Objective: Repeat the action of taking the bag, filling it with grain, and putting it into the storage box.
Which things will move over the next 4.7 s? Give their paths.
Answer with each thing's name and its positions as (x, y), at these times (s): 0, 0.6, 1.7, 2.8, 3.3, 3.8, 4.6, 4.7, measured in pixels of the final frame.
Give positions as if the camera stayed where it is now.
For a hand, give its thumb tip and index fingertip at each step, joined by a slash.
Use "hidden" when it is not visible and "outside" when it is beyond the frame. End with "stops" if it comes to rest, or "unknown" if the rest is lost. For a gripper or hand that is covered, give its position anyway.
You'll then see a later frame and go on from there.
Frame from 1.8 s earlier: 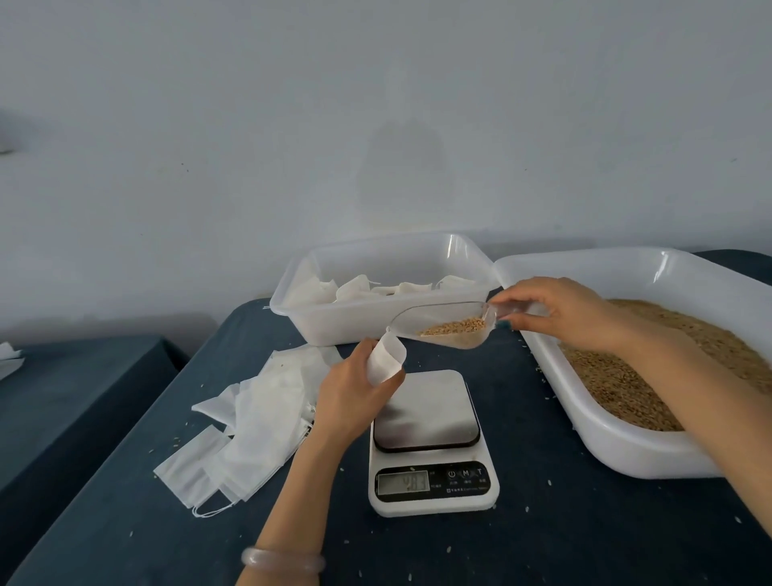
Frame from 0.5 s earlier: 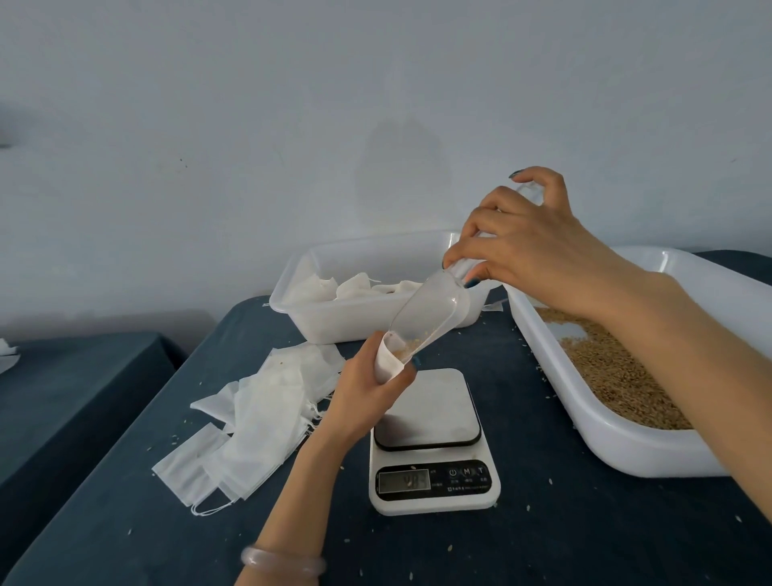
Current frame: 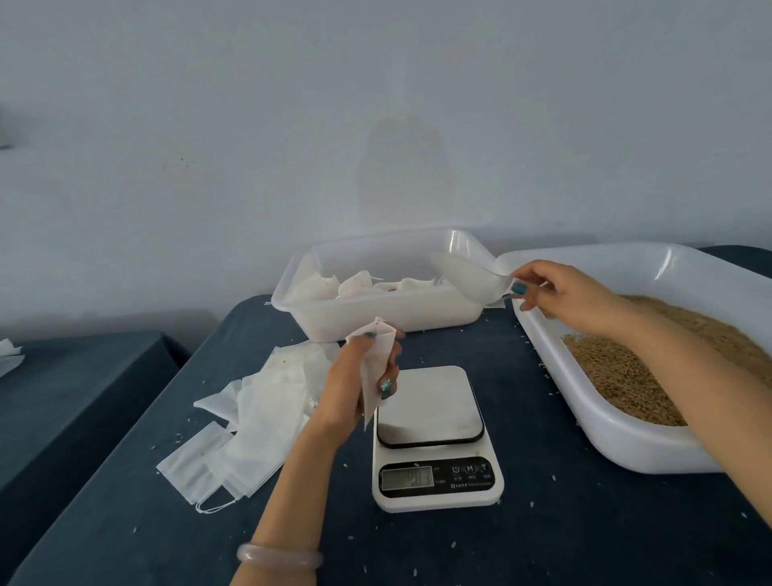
clear plastic scoop: (485, 284) (575, 329) (590, 353) stops
small white drawstring bag: (374, 365) (397, 361) (416, 389) (416, 349) (400, 279) (385, 274) hidden hidden
left hand: (382, 341)/(405, 343) (386, 326)/(414, 321) (344, 343)/(363, 347) (394, 333)/(398, 340) (381, 274)/(396, 262) (364, 284)/(376, 276) (295, 404)/(279, 396) (297, 394)/(281, 391)
right hand: (514, 288)/(507, 284) (593, 324)/(612, 325) (487, 355)/(491, 373) (478, 365)/(487, 383) stops

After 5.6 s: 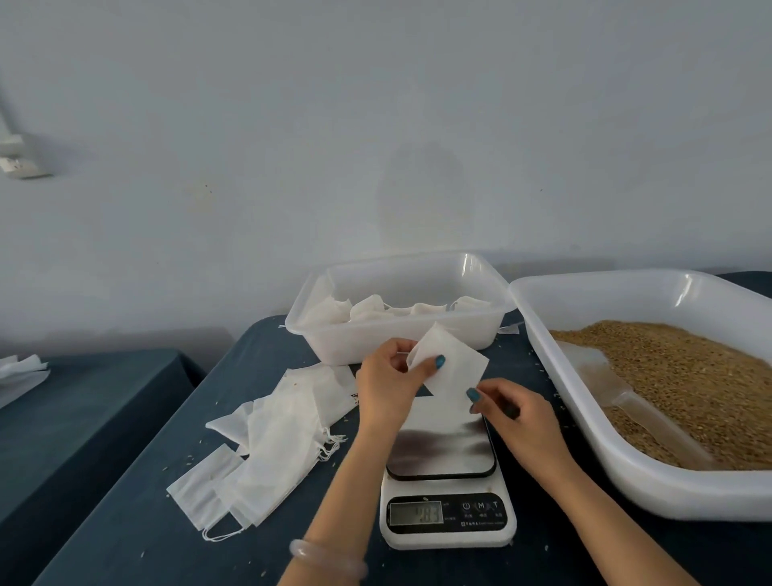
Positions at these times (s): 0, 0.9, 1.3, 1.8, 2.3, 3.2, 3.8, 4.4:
small white drawstring bag: (449, 364) (465, 382) (460, 380) (455, 393) (456, 372) (448, 397) (411, 375) (402, 373)
left hand: (441, 357)/(425, 351) (469, 397)/(453, 383) (453, 389)/(446, 385) (436, 381)/(434, 379) (441, 377)/(439, 371) (458, 413)/(451, 383) (417, 385)/(407, 375) (411, 382)/(400, 374)
right hand: (471, 394)/(468, 397) (472, 389)/(470, 385) (471, 391)/(471, 387) (463, 410)/(470, 397) (465, 404)/(459, 389) (461, 412)/(452, 403) (478, 349)/(463, 333) (624, 395)/(628, 387)

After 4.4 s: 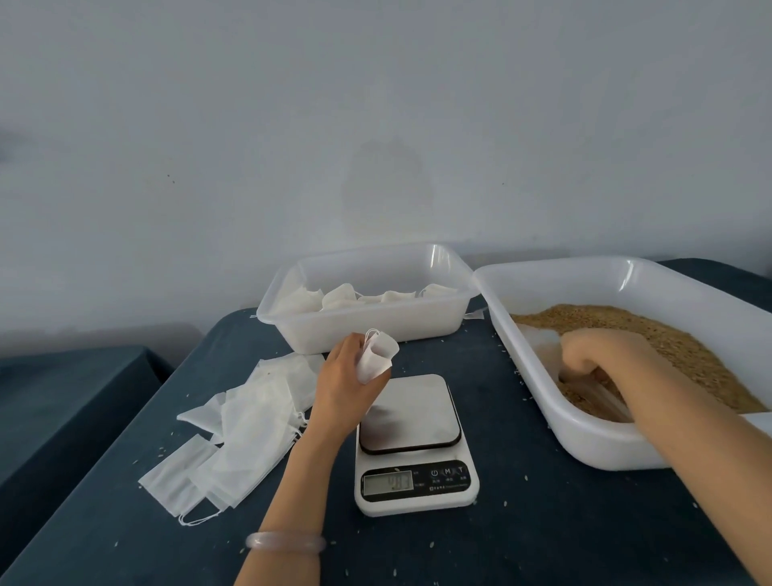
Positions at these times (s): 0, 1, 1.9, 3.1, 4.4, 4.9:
clear plastic scoop: (550, 354) (599, 323) (580, 353) (539, 303) (457, 332) (450, 327)
small white drawstring bag: (374, 356) (380, 361) (381, 362) (379, 359) (393, 371) (393, 369)
left hand: (383, 365)/(372, 357) (388, 372)/(379, 364) (390, 372)/(381, 368) (393, 369)/(385, 357) (416, 383)/(403, 366) (418, 379)/(409, 362)
right hand: (575, 368)/(578, 362) (609, 347)/(609, 328) (612, 369)/(614, 368) (567, 320)/(570, 338) (485, 314)/(471, 308) (487, 302)/(458, 293)

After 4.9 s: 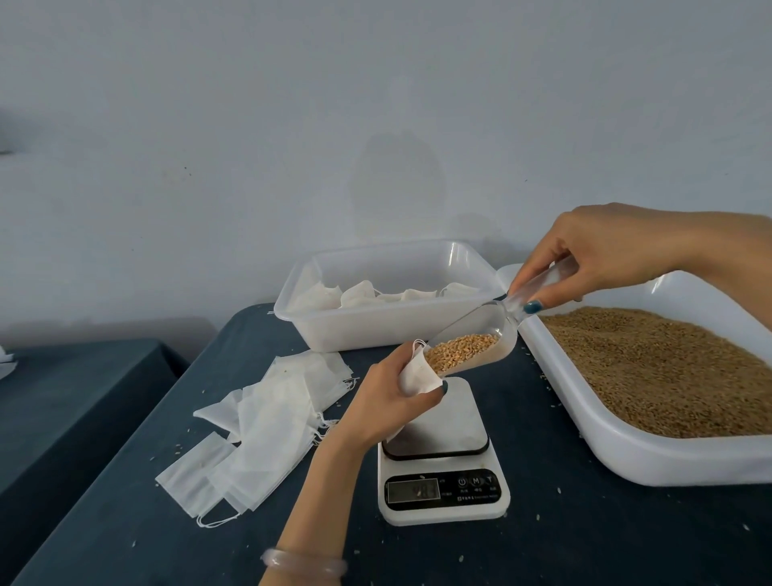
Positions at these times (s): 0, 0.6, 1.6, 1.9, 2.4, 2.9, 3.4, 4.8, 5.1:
clear plastic scoop: (491, 331) (493, 330) (589, 317) (598, 353) stops
small white drawstring bag: (419, 372) (416, 371) (408, 349) (442, 384) (425, 403) (425, 403) (425, 403) (390, 295) (365, 292)
left hand: (445, 383)/(435, 365) (445, 379)/(436, 359) (413, 327)/(421, 335) (420, 353)/(431, 363) (392, 348)/(403, 353) (352, 350)/(368, 355) (403, 360)/(394, 395) (372, 290)/(388, 285) (341, 282)/(347, 285)
right hand: (532, 305)/(495, 295) (544, 307)/(509, 300) (612, 324)/(616, 325) (605, 373)/(626, 378) (482, 344)/(468, 352) (516, 350)/(502, 374) (509, 352)/(497, 378) (500, 357)/(488, 383) (500, 358)/(489, 383)

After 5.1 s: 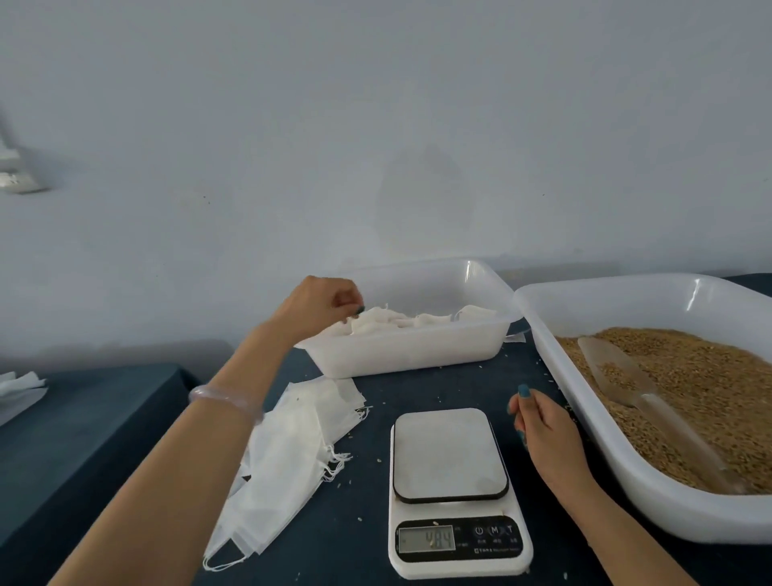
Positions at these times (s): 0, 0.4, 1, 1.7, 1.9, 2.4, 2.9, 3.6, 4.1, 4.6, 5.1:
small white drawstring bag: hidden (306, 412) (302, 406) (422, 380) (428, 385) (457, 406) (461, 399) (470, 391) (459, 383) (468, 391) (466, 396)
left hand: (352, 309)/(357, 312) (296, 472)/(290, 430) (308, 392)/(303, 403) (395, 375)/(400, 390) (403, 383)/(412, 382) (443, 416)/(440, 396) (473, 415)/(457, 400) (455, 411)/(446, 417) (458, 413)/(456, 400) (443, 407)/(438, 399) (460, 405)/(438, 396)
right hand: (519, 388)/(508, 415) (519, 390)/(506, 416) (514, 390)/(503, 415) (471, 413)/(472, 411) (469, 417)/(467, 413) (451, 433)/(457, 397) (477, 406)/(467, 388) (467, 420)/(473, 385) (461, 421)/(464, 384) (475, 417)/(496, 406) (485, 405)/(479, 399)

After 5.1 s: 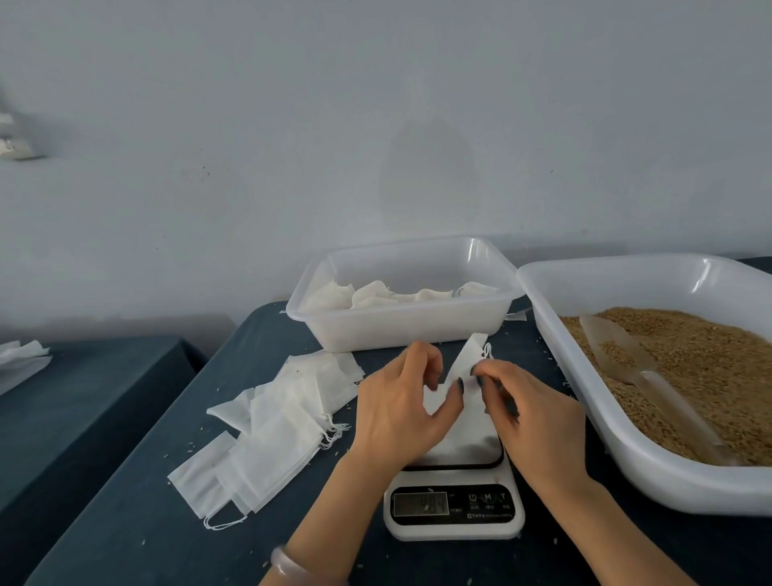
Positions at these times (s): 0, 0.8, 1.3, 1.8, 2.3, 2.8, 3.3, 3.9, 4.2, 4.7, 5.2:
clear plastic scoop: (626, 359) (626, 359) (626, 359) (626, 359) (626, 359) (629, 358) (607, 332) (602, 322) (598, 300) (535, 292) (490, 337)
small white drawstring bag: (464, 369) (449, 384) (446, 390) (452, 391) (435, 377) (428, 378) (428, 378) (422, 371) (410, 360) (405, 364) (408, 371)
left hand: (458, 377)/(437, 368) (457, 406)/(440, 357) (462, 413)/(445, 360) (459, 414)/(447, 360) (434, 399)/(424, 354) (429, 396)/(418, 352) (427, 398)/(417, 356) (423, 394)/(412, 353) (414, 382)/(409, 357) (410, 385)/(409, 368) (414, 390)/(413, 367)
right hand: (483, 378)/(477, 372) (489, 395)/(471, 380) (476, 403)/(472, 398) (484, 398)/(470, 390) (492, 348)/(476, 330) (643, 378)/(659, 369) (628, 336)/(640, 323) (603, 333)/(619, 346) (616, 305)/(621, 333) (596, 296)/(573, 283) (542, 318)/(515, 309)

